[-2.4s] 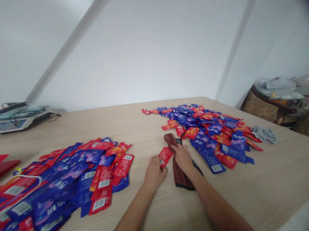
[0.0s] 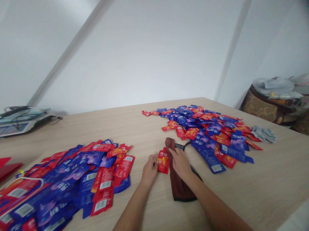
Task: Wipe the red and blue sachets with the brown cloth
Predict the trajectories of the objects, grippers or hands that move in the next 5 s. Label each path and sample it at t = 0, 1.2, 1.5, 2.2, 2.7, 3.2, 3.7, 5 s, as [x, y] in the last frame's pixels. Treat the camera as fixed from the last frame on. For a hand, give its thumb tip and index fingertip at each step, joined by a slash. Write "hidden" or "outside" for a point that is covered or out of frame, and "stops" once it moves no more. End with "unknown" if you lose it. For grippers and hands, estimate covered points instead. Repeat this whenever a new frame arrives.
brown cloth: [179, 178] [176, 175] [177, 172] [179, 166] [178, 164] [177, 164] [175, 184] [184, 171]
red sachet: [163, 162] [163, 163] [156, 157] [120, 159] [125, 158] stops
red sachet: [167, 128] [167, 128] [167, 128] [167, 128] [168, 126] [169, 131] hidden [158, 153]
left hand: [157, 162]/[158, 157] [158, 164]/[160, 162] [158, 163]/[160, 154] [136, 160]/[136, 156] [169, 136]/[165, 129] [167, 138]/[167, 133] [162, 166]/[163, 159] [153, 156]/[154, 158]
right hand: [174, 158]/[168, 149] [172, 159]/[164, 152] [176, 153]/[170, 146] [183, 148]/[179, 142] [183, 146]/[180, 141] [182, 146]/[179, 140] [165, 159]/[161, 156] [180, 145]/[180, 145]

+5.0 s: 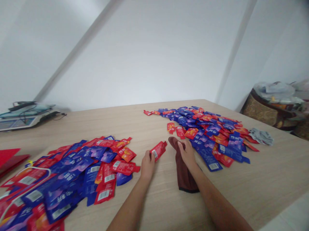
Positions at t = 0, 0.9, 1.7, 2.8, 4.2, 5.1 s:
brown cloth: [182, 168] [170, 179] [163, 171] [169, 176] [169, 171] [173, 168]
red sachet: [158, 150] [155, 157] [154, 156] [161, 152] [160, 159] [161, 159]
left hand: [153, 153]/[154, 155] [153, 154]/[155, 157] [154, 156]/[155, 157] [155, 154]/[155, 157] [158, 158]/[153, 152] [156, 160]/[154, 153]
right hand: [180, 143]/[180, 144] [161, 159]/[163, 158] [164, 156]/[162, 148] [168, 162]/[159, 158] [172, 160]/[163, 153] [174, 157]/[166, 151]

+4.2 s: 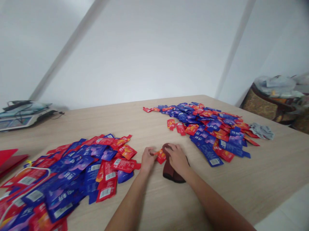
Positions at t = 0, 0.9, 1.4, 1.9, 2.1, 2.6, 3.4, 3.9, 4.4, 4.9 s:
brown cloth: [170, 167] [174, 164] [173, 164] [174, 166] [177, 164] [179, 161] [178, 160] [178, 159] [177, 159] [177, 154]
red sachet: [161, 156] [162, 156] [162, 156] [162, 156] [163, 154] [163, 154] [124, 151] [108, 149] [106, 152] [125, 148]
left hand: [159, 155]/[154, 149] [157, 157]/[155, 150] [157, 156]/[154, 150] [156, 156]/[154, 150] [156, 156]/[154, 150] [154, 156]/[155, 153] [141, 152]/[135, 147] [120, 156]/[120, 149] [127, 152]/[126, 147] [173, 131]/[173, 125]
right hand: [173, 156]/[164, 150] [175, 153]/[167, 148] [175, 154]/[167, 147] [174, 154]/[166, 150] [177, 152]/[170, 147] [181, 149]/[175, 143] [181, 149]/[175, 142] [181, 149]/[175, 142] [181, 149]/[175, 141] [182, 145]/[177, 137]

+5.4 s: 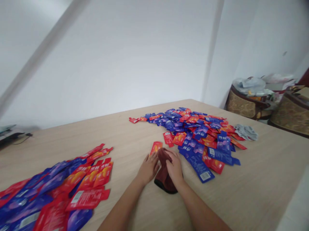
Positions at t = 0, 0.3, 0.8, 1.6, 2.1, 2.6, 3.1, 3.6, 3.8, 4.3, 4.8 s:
brown cloth: [164, 173] [156, 192] [168, 173] [159, 194] [165, 175] [164, 174] [158, 195] [166, 177] [159, 195] [157, 194] [167, 173]
red sachet: [156, 148] [156, 155] [156, 169] [155, 163] [151, 168] [145, 170] [149, 174] [153, 178] [151, 177] [147, 175] [144, 173]
left hand: [157, 166]/[161, 156] [151, 192]/[157, 185] [150, 192]/[157, 179] [145, 187]/[151, 178] [149, 180]/[147, 169] [142, 180]/[139, 167] [146, 188]/[154, 187] [145, 191]/[154, 189] [147, 189]/[153, 190] [147, 187]/[150, 189] [136, 175]/[136, 178]
right hand: [169, 161]/[164, 151] [157, 176]/[147, 166] [171, 162]/[164, 153] [157, 177]/[147, 172] [165, 163]/[159, 156] [166, 162]/[161, 153] [156, 178]/[146, 170] [167, 165]/[160, 157] [158, 175]/[150, 171] [157, 176]/[149, 170] [169, 161]/[165, 152]

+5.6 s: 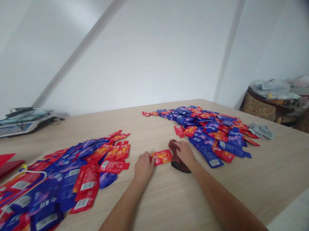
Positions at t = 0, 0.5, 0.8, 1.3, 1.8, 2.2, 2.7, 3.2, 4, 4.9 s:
brown cloth: [177, 159] [177, 159] [176, 158] [177, 154] [183, 148] [180, 150] [178, 157] [169, 167] [166, 173] [177, 162]
red sachet: [162, 157] [151, 152] [129, 151] [121, 157] stops
red sachet: [179, 131] [179, 131] [179, 131] [179, 131] [174, 140] [169, 150] [168, 154] hidden hidden [162, 157]
left hand: [153, 157]/[150, 157] [160, 160]/[160, 154] [144, 153]/[138, 154] [152, 149]/[148, 145] unknown
right hand: [178, 149]/[173, 144] [178, 148]/[173, 143] [178, 148]/[173, 143] [181, 144]/[177, 138] [188, 140]/[186, 133] [183, 142]/[180, 135] [177, 148]/[170, 144] [169, 154]/[165, 147] [161, 158]/[158, 152] [175, 148]/[174, 145]

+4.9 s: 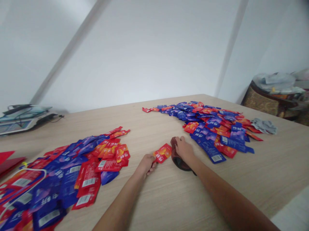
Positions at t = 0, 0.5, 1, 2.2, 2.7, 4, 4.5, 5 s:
brown cloth: [179, 157] [178, 160] [179, 157] [170, 164] [178, 158] [187, 143] [167, 166] [176, 158]
red sachet: [163, 153] [162, 152] [164, 153] [159, 154] [137, 142] hidden [105, 153] [105, 153]
red sachet: [191, 127] [191, 127] [191, 127] [191, 127] [191, 127] hidden [171, 145] [164, 154]
left hand: [158, 156]/[156, 162] [159, 155]/[158, 161] [159, 156]/[159, 160] [159, 157]/[156, 153] [138, 151]/[136, 150] unknown
right hand: [176, 144]/[175, 141] [176, 148]/[174, 144] [174, 145]/[173, 142] [167, 151]/[165, 147] [176, 144]/[175, 142] [194, 131]/[195, 129] [162, 150]/[161, 145] [172, 144]/[171, 140]

